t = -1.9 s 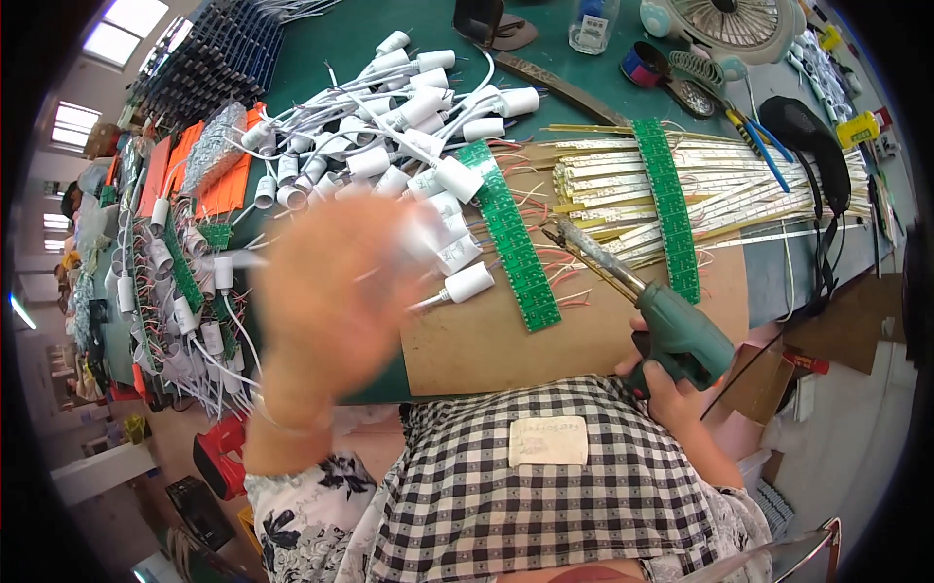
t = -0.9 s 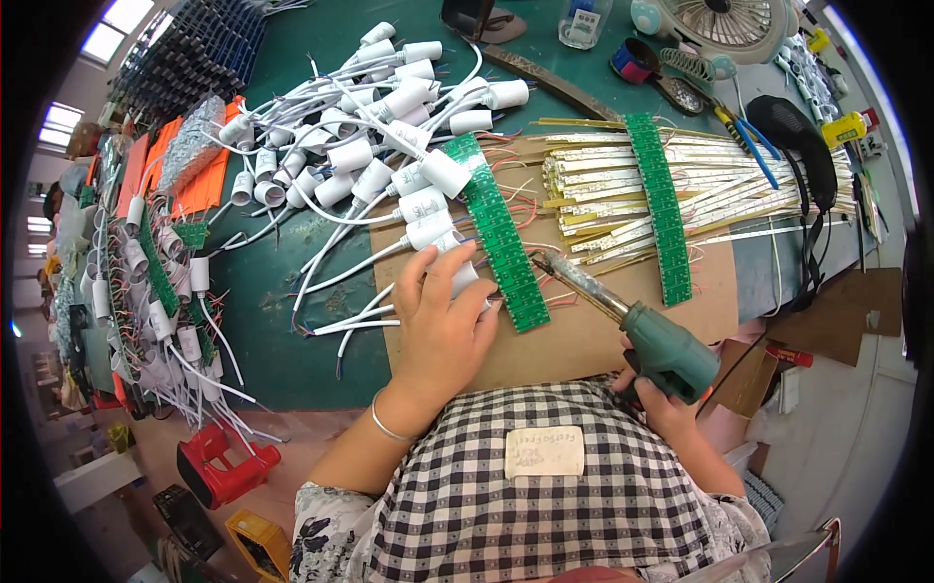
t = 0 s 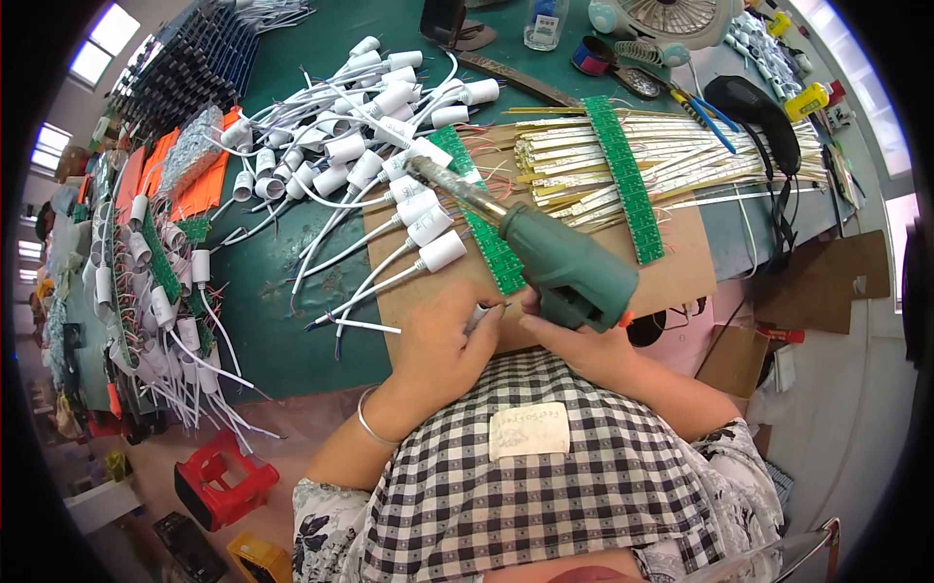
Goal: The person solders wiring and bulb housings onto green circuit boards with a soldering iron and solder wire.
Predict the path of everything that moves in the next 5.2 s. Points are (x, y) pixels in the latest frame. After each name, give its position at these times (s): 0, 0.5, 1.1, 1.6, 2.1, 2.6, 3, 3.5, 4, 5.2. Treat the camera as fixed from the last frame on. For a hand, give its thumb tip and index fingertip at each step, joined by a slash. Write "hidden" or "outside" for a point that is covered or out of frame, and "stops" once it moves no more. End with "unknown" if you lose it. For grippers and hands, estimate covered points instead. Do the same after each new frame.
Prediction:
green soldering gun: (543, 243) (534, 264) (575, 252) (575, 220) (569, 197) (574, 214) (532, 245) (535, 245) (577, 213) (625, 341)
white bulb housing with cable: (476, 316) hidden hidden hidden hidden hidden (482, 323) (470, 314) (432, 301) (459, 264)
white bulb housing with cable: (442, 251) (442, 251) (442, 251) (442, 251) (442, 251) (442, 251) (442, 251) (442, 251) (442, 251) (458, 217)
left hand: (490, 311)/(491, 301) (508, 341)/(512, 322) (520, 355)/(518, 330) (512, 328)/(503, 305) (518, 305)/(508, 288) (516, 314)/(511, 292) (505, 327)/(501, 310) (491, 314)/(491, 306) (447, 295)/(443, 287) (470, 258)/(467, 255)
right hand: (528, 315)/(530, 289) (521, 326)/(523, 304) (542, 314)/(545, 299) (544, 290)/(547, 270) (541, 269)/(543, 253) (538, 291)/(536, 282) (510, 309)/(510, 291) (514, 310)/(515, 293) (538, 280)/(546, 231) (604, 366)/(603, 336)

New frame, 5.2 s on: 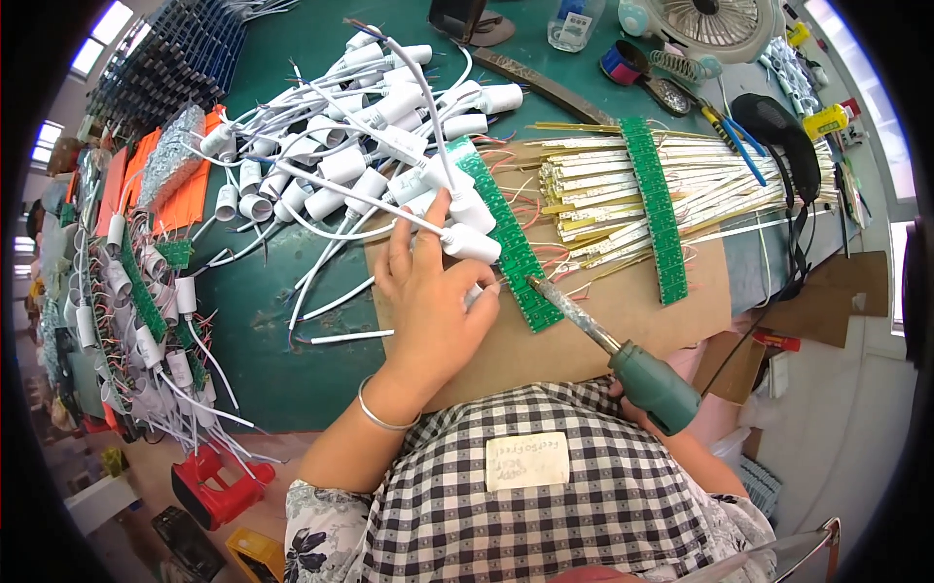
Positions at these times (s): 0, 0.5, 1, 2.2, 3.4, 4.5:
green soldering gun: (636, 370) (631, 371) (626, 371) (621, 368) hidden (728, 278)
white bulb housing with cable: (473, 297) (479, 295) hidden hidden (488, 284) (471, 300)
white bulb housing with cable: (471, 245) (471, 245) hidden hidden (479, 233) (459, 269)
right hand: (614, 394)/(614, 363) (624, 375)/(606, 366) (655, 414)/(606, 363) (659, 419)/(608, 360) unknown

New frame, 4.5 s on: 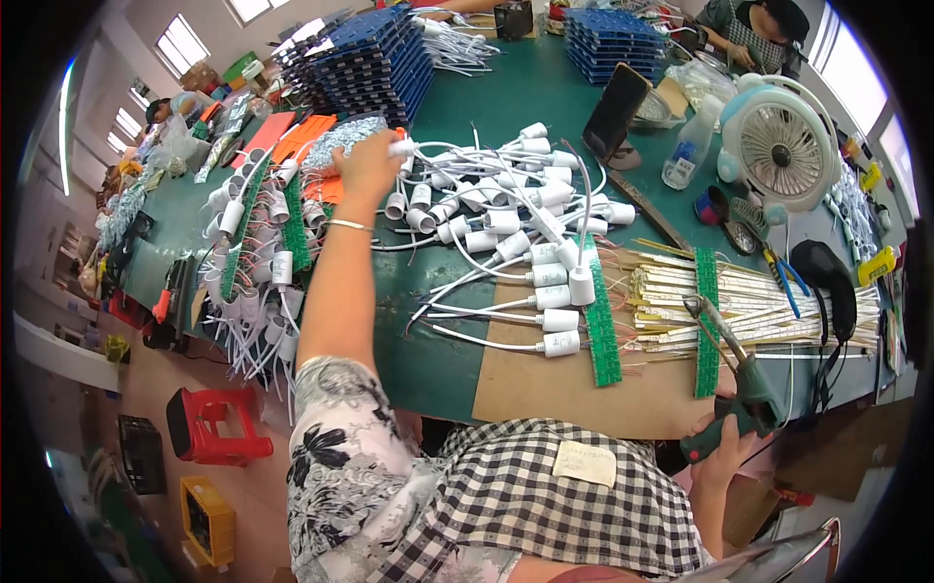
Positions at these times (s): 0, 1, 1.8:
green soldering gun: (752, 382) (683, 386) (649, 382)
white bulb housing with cable: (400, 147) (582, 410) (582, 415)
left hand: (396, 160)/(389, 141) (595, 418)/(597, 405) (591, 415)/(596, 410)
right hand: (730, 412)/(737, 389) (636, 421)/(641, 402) (614, 419)/(621, 401)

